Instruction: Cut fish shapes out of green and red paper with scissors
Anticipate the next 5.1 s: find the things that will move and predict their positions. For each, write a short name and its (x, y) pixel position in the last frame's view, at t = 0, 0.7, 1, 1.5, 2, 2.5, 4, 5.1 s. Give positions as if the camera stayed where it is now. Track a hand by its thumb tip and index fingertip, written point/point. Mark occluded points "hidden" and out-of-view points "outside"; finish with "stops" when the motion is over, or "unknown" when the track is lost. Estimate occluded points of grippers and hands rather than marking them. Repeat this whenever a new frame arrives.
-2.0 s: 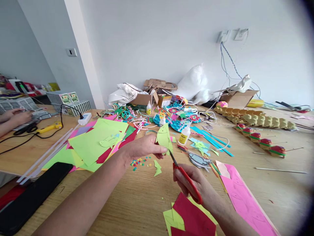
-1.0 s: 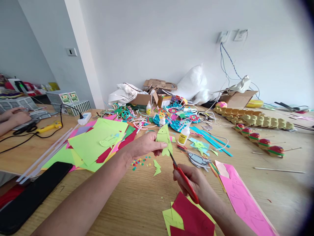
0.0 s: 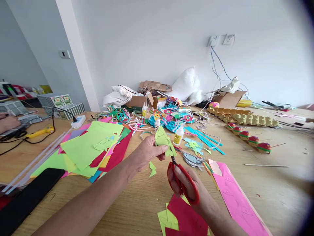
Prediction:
green paper fish cutout: (163, 140) (165, 141) (165, 142) (165, 142) (165, 142) (165, 142) (165, 144) (164, 148)
left hand: (170, 148)/(167, 151) (173, 149)/(171, 151) (174, 149)/(171, 152) (173, 148)/(171, 151) (172, 149)/(170, 153) (172, 149)/(170, 152) (171, 146)/(168, 151) (166, 141)/(160, 140)

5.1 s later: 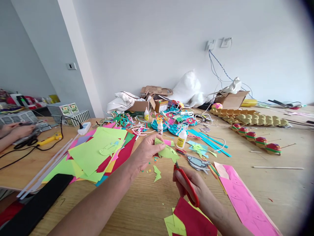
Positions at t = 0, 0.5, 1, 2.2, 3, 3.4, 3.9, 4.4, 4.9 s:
green paper fish cutout: (167, 151) (175, 156) (172, 157) (178, 161) stops
red-handled scissors: (183, 180) (187, 178) (185, 179) (188, 181) stops
left hand: (169, 144)/(163, 144) (179, 154)/(174, 152) (176, 153)/(169, 153) (179, 156)/(173, 158) (180, 156)/(174, 159) stops
right hand: (173, 169)/(176, 184) (178, 166)/(179, 184) (177, 169)/(181, 189) (178, 170)/(179, 187) (177, 170)/(177, 186) (177, 171)/(178, 186) (177, 169)/(179, 186) (178, 170)/(179, 187) (178, 170)/(181, 188)

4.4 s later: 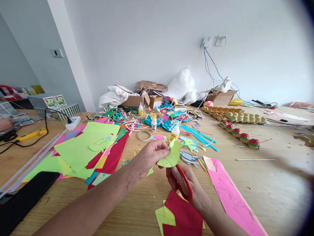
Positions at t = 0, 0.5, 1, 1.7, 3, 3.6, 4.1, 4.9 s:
green paper fish cutout: (171, 156) (171, 156) (167, 158) (161, 162) (159, 165) (171, 148) (168, 151) (169, 153)
red-handled scissors: (181, 176) (181, 176) (182, 178) (178, 180) (177, 182) (184, 171) (180, 174) (181, 175)
left hand: (173, 151)/(168, 154) (174, 151)/(168, 154) (170, 153)/(166, 155) (164, 157)/(160, 159) (160, 160)/(156, 161) (168, 140)/(167, 144) (171, 145)/(166, 145) (172, 147)/(167, 147)
right hand: (170, 164)/(171, 181) (170, 164)/(172, 181) (168, 166)/(174, 183) (166, 171)/(171, 186) (165, 173)/(174, 188) (174, 159)/(175, 175) (170, 162)/(171, 178) (171, 162)/(174, 179)

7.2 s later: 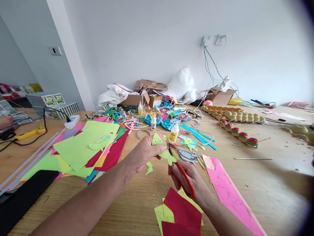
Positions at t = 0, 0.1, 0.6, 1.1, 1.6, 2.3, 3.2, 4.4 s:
left hand: (172, 146)/(167, 147) (171, 146)/(165, 147) (170, 147)/(166, 147) (171, 146)/(165, 147) (171, 146)/(166, 148) (168, 149)/(164, 147) (166, 150)/(161, 148) (166, 148)/(162, 147)

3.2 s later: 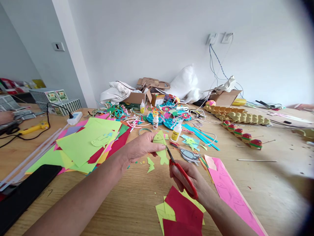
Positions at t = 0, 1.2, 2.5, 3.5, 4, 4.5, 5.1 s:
green paper fish cutout: (161, 146) (162, 145) (160, 147) (161, 147) (164, 145) (167, 148) (168, 150)
left hand: (170, 148)/(164, 147) (169, 147)/(165, 146) (166, 150)/(166, 149) (168, 147)/(168, 146) (172, 144)/(171, 142) (173, 148)/(169, 147) (174, 146)/(172, 149)

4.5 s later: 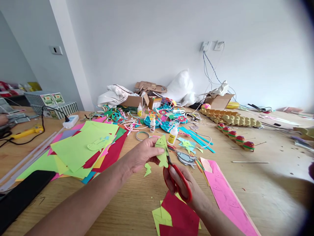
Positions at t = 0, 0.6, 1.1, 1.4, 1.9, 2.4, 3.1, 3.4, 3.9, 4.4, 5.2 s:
green paper fish cutout: (162, 151) (164, 153) (164, 153) (165, 153) (165, 153) (165, 153) (166, 156) stops

